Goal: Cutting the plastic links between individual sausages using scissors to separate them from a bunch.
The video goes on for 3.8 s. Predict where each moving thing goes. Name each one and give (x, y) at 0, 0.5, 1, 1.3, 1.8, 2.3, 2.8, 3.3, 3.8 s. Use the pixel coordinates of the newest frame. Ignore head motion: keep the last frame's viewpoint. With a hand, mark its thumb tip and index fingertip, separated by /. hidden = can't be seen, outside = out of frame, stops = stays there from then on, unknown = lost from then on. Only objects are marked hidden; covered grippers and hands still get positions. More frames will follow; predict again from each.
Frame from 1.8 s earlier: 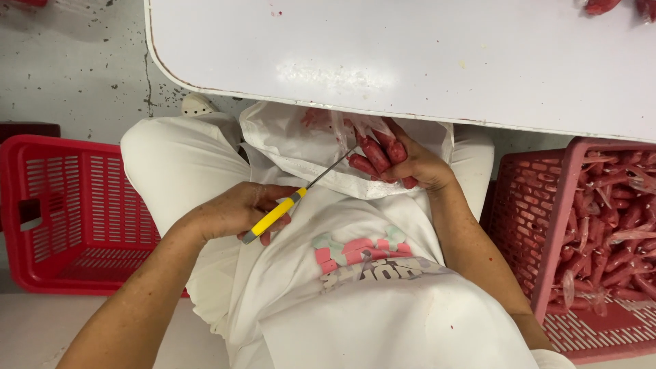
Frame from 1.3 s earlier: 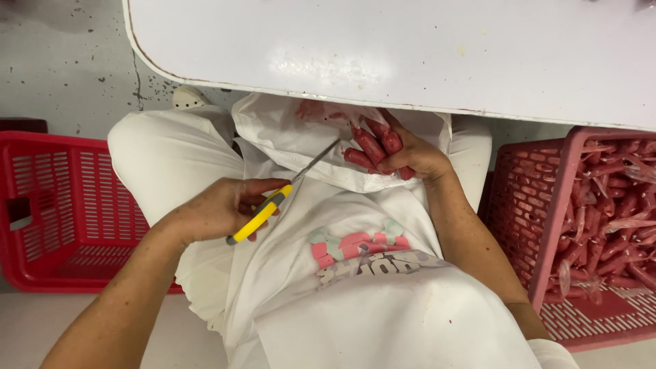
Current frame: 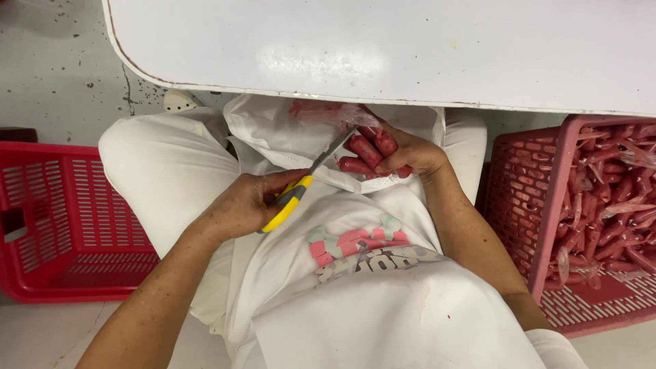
yellow-handled scissors: (303, 182) (319, 190) (303, 183) (305, 176) (291, 182) (284, 184) (297, 185) (278, 149) (344, 140)
bunch of red sausages: (371, 154) (363, 136) (366, 139) (366, 148) (362, 150) (363, 155) (364, 152) (381, 141) outside
left hand: (290, 213)/(306, 171) (299, 227)/(320, 180) (294, 222)/(306, 182) (294, 213)/(306, 176) (276, 221)/(294, 181) (263, 213)/(287, 174) (264, 212)/(287, 180) (269, 184)/(280, 154) (334, 159)/(342, 124)
right hand: (374, 180)/(348, 106) (366, 169)/(374, 108) (374, 171)/(379, 109) (376, 173)/(379, 103) (372, 176)/(367, 104) (372, 183)/(365, 106) (373, 181)/(370, 109) (388, 163)/(363, 117) unknown

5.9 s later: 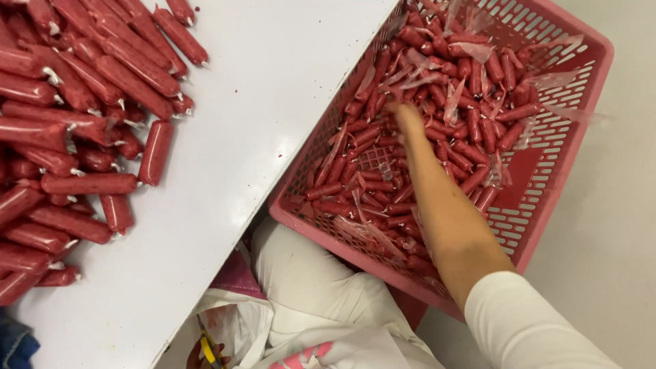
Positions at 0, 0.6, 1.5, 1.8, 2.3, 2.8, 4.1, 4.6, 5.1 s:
yellow-handled scissors: (206, 344) (216, 347) (217, 346) (219, 346) (218, 344) (222, 344) outside outside outside
bunch of red sausages: hidden (389, 129) (395, 81) (382, 108) (395, 97) (363, 141) (286, 315) (215, 343) (241, 322)
left hand: (202, 334)/(220, 340) (220, 351)/(215, 341) (220, 343)/(215, 339) (222, 353)/(220, 341) (222, 350)/(219, 339) (228, 347)/(220, 341) outside outside outside
right hand: (389, 108)/(388, 106) (387, 144)/(377, 123) (390, 99)/(388, 80) (388, 130)/(371, 101) (396, 108)/(395, 100) (354, 155)/(357, 139) (306, 357)/(242, 271) (218, 348)/(234, 339) (254, 319)/(254, 308)

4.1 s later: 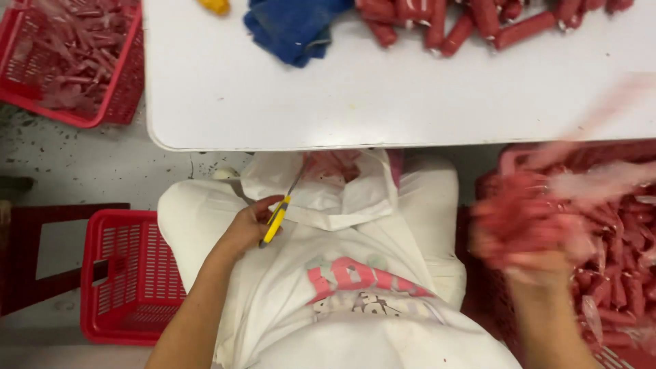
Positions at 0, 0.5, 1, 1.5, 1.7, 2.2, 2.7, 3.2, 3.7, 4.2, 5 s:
yellow-handled scissors: (283, 207) (243, 243) (272, 218) (257, 233) (263, 232) (266, 227) (268, 219) (263, 224) (262, 227) (262, 223) (253, 219)
bunch of red sausages: (521, 220) (330, 187) (347, 196) (334, 190) (332, 190) (334, 183) (329, 185) (321, 189) (331, 192) (325, 189) (336, 197)
left hand: (280, 230)/(284, 198) (235, 274)/(245, 240) (260, 242)/(276, 214) (241, 247)/(261, 226) (249, 252)/(267, 227) (246, 251)/(268, 223) (250, 240)/(270, 216) (242, 251)/(266, 219) (242, 252)/(267, 220) (244, 242)/(264, 216) (229, 239)/(255, 217)
right hand: (507, 258)/(511, 163) (329, 192)/(342, 199) (357, 205)/(369, 199) (368, 236)/(362, 220) (331, 205)/(327, 185) (329, 214)/(331, 182) (324, 213)/(326, 179) (323, 201)/(311, 186) (345, 203)/(329, 195) (335, 201)/(322, 192) (347, 218)/(336, 201)

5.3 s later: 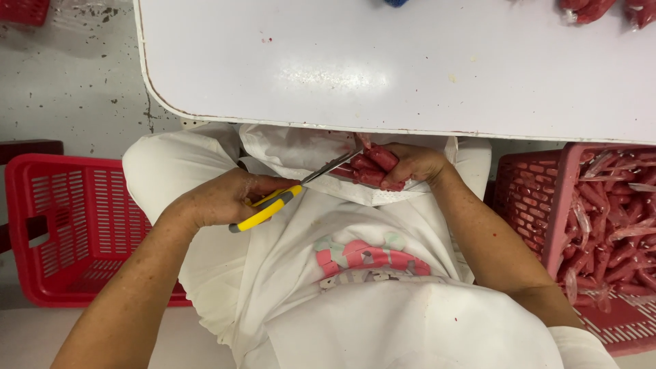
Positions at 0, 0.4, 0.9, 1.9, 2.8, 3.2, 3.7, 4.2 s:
yellow-handled scissors: (293, 191) (292, 193) (280, 189) (307, 187) (283, 195) (297, 194) (287, 191) (300, 187)
left hand: (268, 221)/(294, 187) (263, 221)/(292, 187) (257, 218)/(282, 185) (277, 207)/(305, 182) (262, 228)/(286, 190) (277, 223)/(300, 190) (267, 222)/(286, 189) (279, 217)/(300, 184)
right hand: (381, 189)/(364, 166) (386, 189)/(372, 171) (386, 187)/(375, 173) (378, 190)/(366, 169) (396, 191)/(378, 163) (391, 195)/(373, 172) (392, 193)/(377, 171) (385, 195)/(369, 172)

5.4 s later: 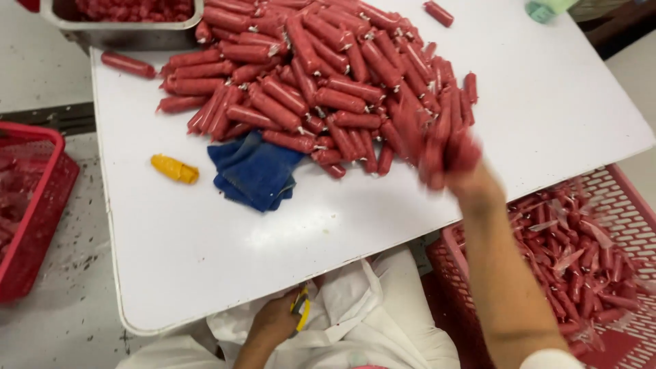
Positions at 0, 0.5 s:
right hand: (439, 152)/(410, 127) (412, 66)/(422, 67)

